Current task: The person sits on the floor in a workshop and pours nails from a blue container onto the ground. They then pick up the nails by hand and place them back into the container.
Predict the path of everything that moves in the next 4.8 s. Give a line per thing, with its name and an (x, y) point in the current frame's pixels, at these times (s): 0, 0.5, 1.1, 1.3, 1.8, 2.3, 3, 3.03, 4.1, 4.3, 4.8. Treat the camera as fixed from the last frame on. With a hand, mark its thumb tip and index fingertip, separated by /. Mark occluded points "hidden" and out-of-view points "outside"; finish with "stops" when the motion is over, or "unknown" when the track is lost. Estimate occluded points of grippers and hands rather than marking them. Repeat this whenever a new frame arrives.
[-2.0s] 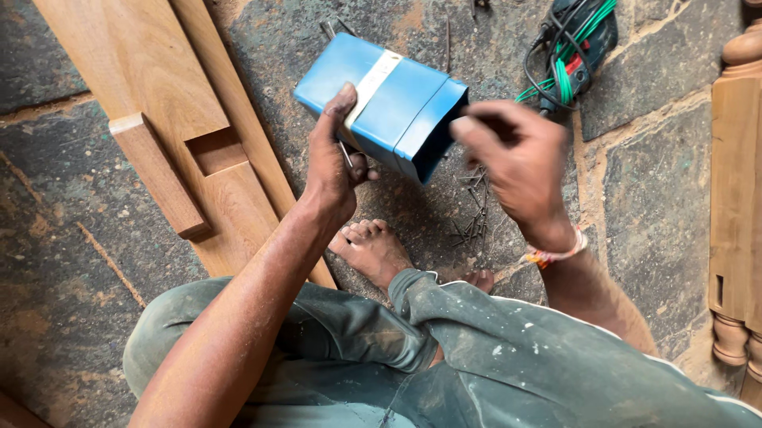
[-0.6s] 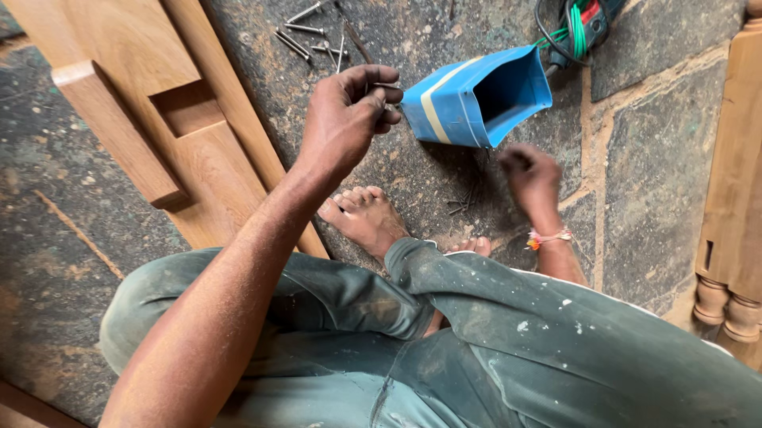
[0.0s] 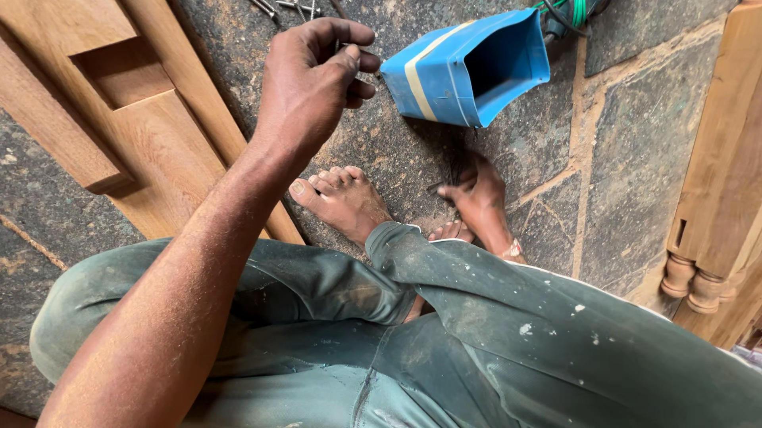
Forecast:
bunch of small dark nails: (452, 174) (464, 157) (476, 140) (480, 135) (482, 142) (481, 145) (471, 153) (471, 153) (491, 144) (531, 137) (503, 141)
few long silver screws: (342, 45) (330, 30) (332, 28) stops
left hand: (351, 47)/(366, 38) (338, 30)/(354, 21) (345, 27)/(357, 19) stops
right hand: (437, 190)/(468, 152) (448, 155)/(467, 101) (469, 107)/(475, 107) (493, 80)/(493, 106) (445, 154)/(464, 111) (456, 154)/(475, 116) (455, 157)/(466, 139) (455, 156)/(466, 140) (489, 138)/(490, 131) (521, 130)/(522, 121) (545, 90)/(552, 69)

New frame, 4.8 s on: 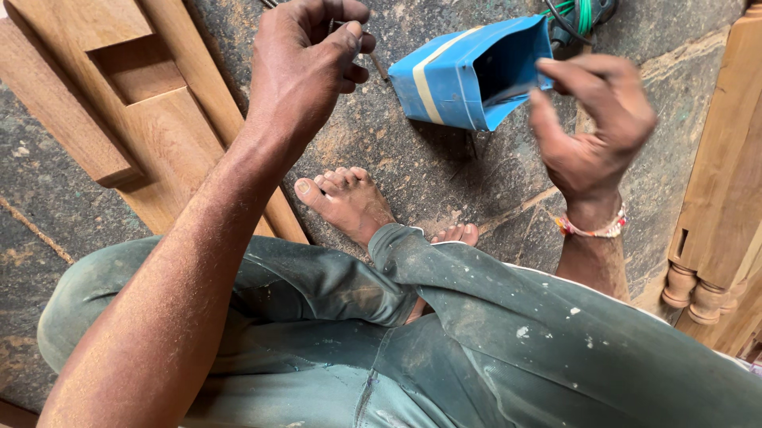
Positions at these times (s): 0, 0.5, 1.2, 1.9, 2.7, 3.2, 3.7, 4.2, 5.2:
bunch of small dark nails: (504, 142) (484, 146) (468, 168) (464, 173) (453, 164) (447, 175) (449, 173) (528, 153) hidden
left hand: (352, 23)/(361, 16) (354, 24)/(360, 17) (354, 24)/(360, 28) (356, 21)/(364, 30) (356, 26)/(365, 35) (357, 23)/(363, 35) (358, 26)/(364, 35) (356, 30)/(364, 38) (340, 37)/(358, 26)
right hand: (546, 94)/(554, 73) (466, 150)/(480, 152) (464, 164)/(468, 159) (460, 173)/(469, 170) (453, 159)/(460, 156) (446, 178)/(455, 173) (451, 176)/(457, 178) (520, 146)/(527, 151) (496, 160)/(497, 164)

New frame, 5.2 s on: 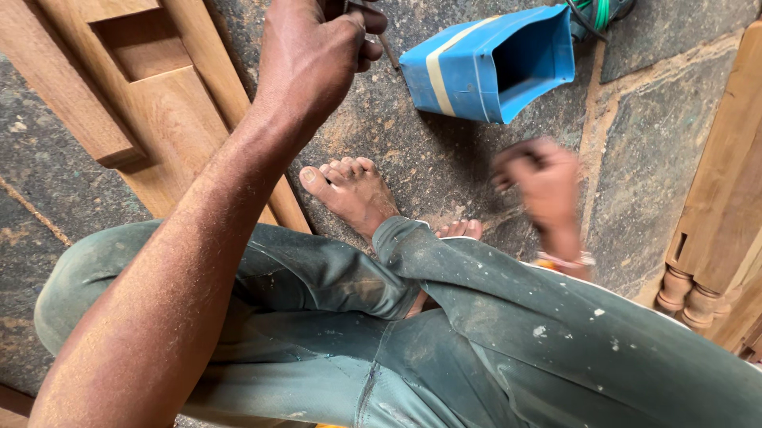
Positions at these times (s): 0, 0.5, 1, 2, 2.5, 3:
blue plastic container with tape band: (486, 65) (486, 65) (492, 70) (519, 93) (508, 54) (642, 93)
few long silver screws: (350, 5) outside outside hidden hidden hidden
left hand: (352, 18)/(371, 8) outside outside (202, 273)/(198, 260) (246, 289)/(235, 273) (229, 275)/(226, 270)
right hand: (503, 156)/(504, 160) (527, 114)/(609, 66) (462, 113)/(547, 66) (446, 122)/(484, 87) (436, 118)/(450, 92) (522, 185)/(536, 144)

